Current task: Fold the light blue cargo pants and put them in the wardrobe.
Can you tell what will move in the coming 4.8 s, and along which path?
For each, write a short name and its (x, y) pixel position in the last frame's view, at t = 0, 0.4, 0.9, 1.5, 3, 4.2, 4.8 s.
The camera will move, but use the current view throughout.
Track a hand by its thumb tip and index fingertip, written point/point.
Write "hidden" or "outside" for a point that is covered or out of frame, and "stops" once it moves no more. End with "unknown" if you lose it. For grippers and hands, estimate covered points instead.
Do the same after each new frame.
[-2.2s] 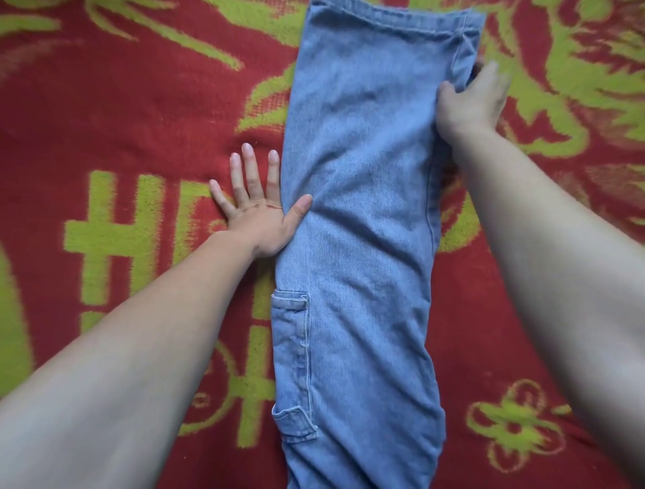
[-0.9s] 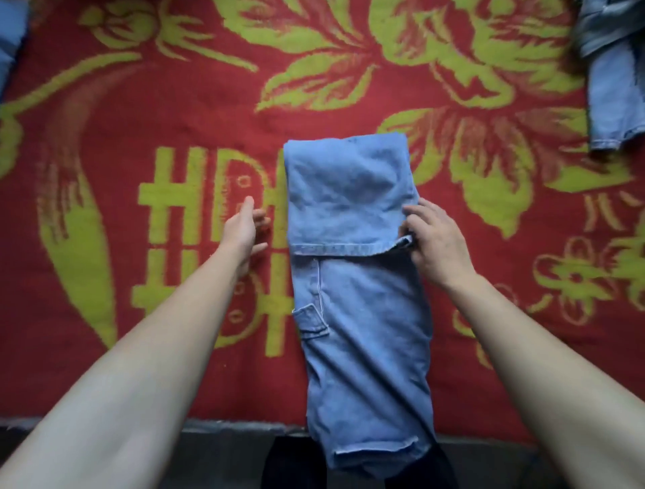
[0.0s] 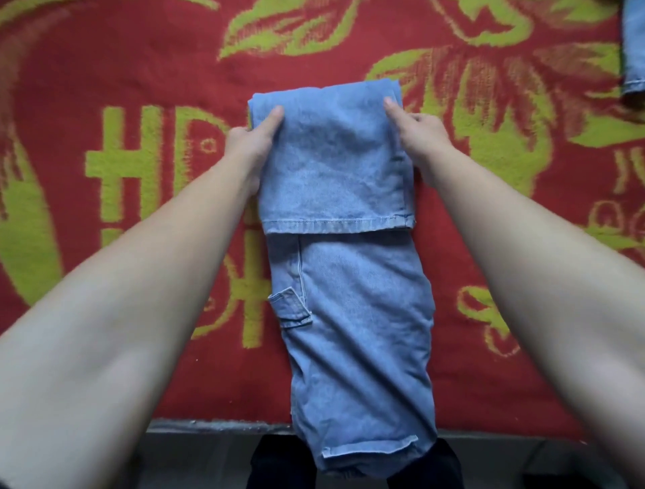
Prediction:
light blue cargo pants: (348, 272) (351, 248) (349, 253) (359, 337) (369, 282) (369, 275) (382, 247)
left hand: (284, 107)/(278, 130) (295, 86)/(293, 97) (286, 127)/(284, 110) (283, 290)/(283, 274) (327, 248)/(304, 173) (352, 398)/(332, 395) (312, 264)/(345, 263)
right hand: (383, 100)/(389, 125) (393, 66)/(396, 91) (390, 100)/(394, 96) (453, 279)/(442, 253) (400, 257)/(425, 175) (390, 386)/(432, 374) (450, 254)/(424, 258)

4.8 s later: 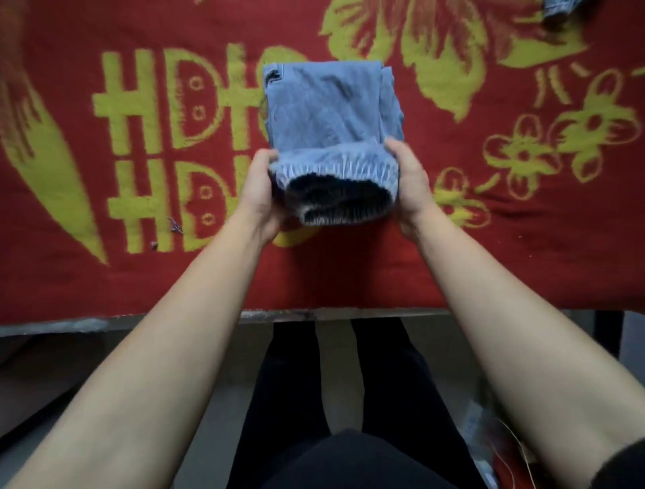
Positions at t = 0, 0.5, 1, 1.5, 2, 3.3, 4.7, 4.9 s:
light blue cargo pants: (333, 141) (329, 126) (330, 131) (336, 172) (336, 230) outside hidden hidden
left hand: (282, 156)/(307, 157) (299, 128)/(269, 95) (294, 118)/(265, 72) (310, 138)/(289, 167) (310, 205)/(299, 203) unknown
right hand: (381, 141)/(367, 152) (356, 121)/(378, 98) (350, 116)/(393, 89) (366, 138)/(394, 152) (369, 209)/(391, 224) unknown

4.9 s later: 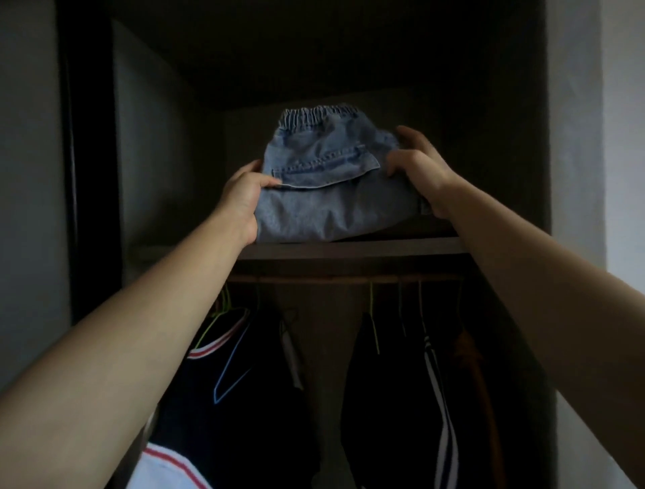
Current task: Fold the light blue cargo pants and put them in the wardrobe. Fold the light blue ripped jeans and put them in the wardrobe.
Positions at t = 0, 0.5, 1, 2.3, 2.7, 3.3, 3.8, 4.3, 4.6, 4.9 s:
light blue cargo pants: (331, 179) (363, 162) (401, 200) (393, 209) (393, 209) hidden hidden hidden hidden hidden
left hand: (281, 185)/(274, 160) (330, 163)/(335, 149) (376, 186)/(369, 184) (365, 273)/(360, 241) outside/(631, 422) unknown
right hand: (385, 167)/(392, 129) (396, 147)/(414, 120) (428, 201)/(438, 187) (436, 298)/(452, 258) unknown

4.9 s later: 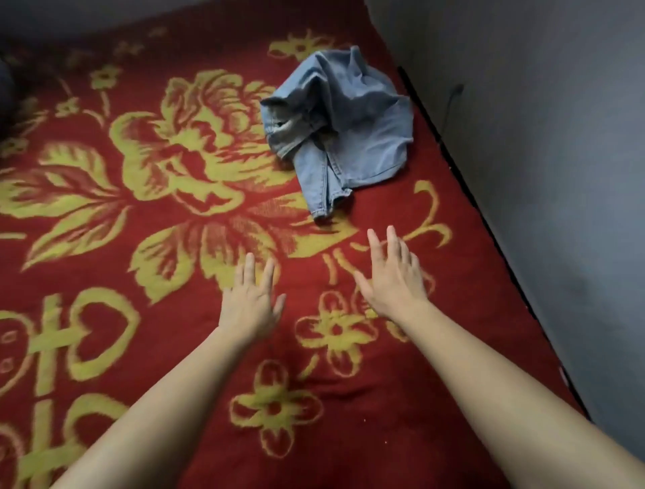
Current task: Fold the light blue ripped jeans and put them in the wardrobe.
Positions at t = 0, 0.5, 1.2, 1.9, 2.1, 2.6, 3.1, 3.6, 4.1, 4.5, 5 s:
light blue ripped jeans: (340, 121) (336, 136) (327, 225) (312, 276) (311, 294) (305, 309) (310, 317) (230, 407) hidden hidden outside
left hand: (286, 291)/(270, 255) (280, 306)/(267, 274) (326, 308)/(320, 266) (222, 355)/(238, 317) (232, 345)/(237, 320) (251, 339)/(250, 341) (326, 375)/(328, 351) (93, 386)/(110, 359) unknown
right hand: (356, 270)/(375, 228) (325, 220)/(320, 216) (331, 399)/(340, 407) (335, 356)/(322, 347) (337, 405)/(331, 391) (343, 396)/(327, 360) (384, 368)/(386, 328) (315, 427)/(303, 377) unknown

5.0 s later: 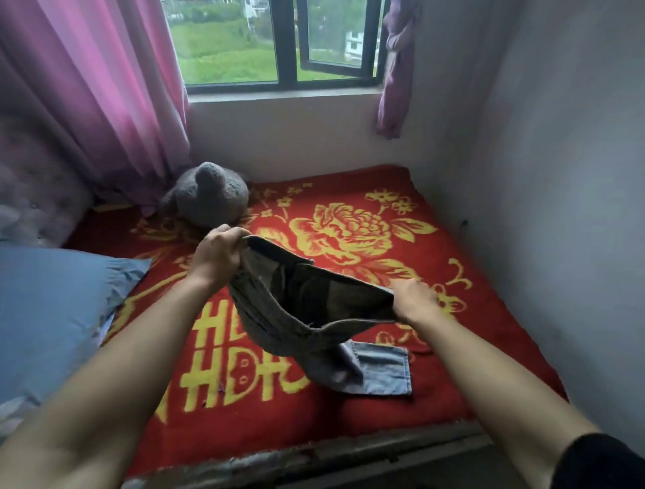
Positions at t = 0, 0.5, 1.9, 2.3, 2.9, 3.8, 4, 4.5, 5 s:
light blue ripped jeans: (312, 318) (351, 301) (346, 49) (331, 151) (323, 320) (328, 375) (328, 374) (329, 377) (330, 372)
left hand: (245, 243)/(251, 238) (244, 261)/(259, 264) unknown
right hand: (404, 300)/(400, 297) (455, 222)/(437, 209) outside (406, 138)/(407, 126) (400, 382)/(398, 371) (392, 430)/(390, 422) (395, 437)/(396, 432) (395, 436)/(393, 430) (392, 370)/(394, 374)

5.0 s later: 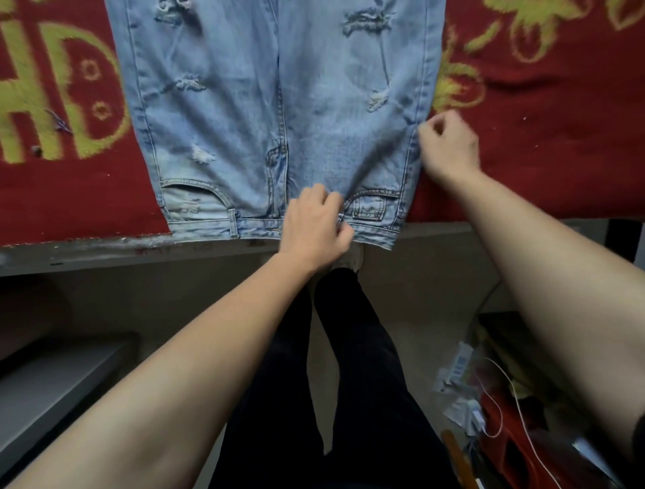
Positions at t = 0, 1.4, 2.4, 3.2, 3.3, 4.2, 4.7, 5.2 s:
light blue ripped jeans: (280, 116) (211, 92) (172, 57) (215, 21) (215, 16) (200, 9) (180, 7) (192, 59)
left hand: (342, 224)/(331, 215) (164, 216)/(159, 208) (123, 199)/(122, 197) outside outside outside (129, 32)/(126, 52) (173, 226)/(161, 215)
right hand: (421, 125)/(422, 132) (123, 92)/(134, 49) (240, 152)/(263, 153) outside outside outside outside (225, 220)/(259, 215)

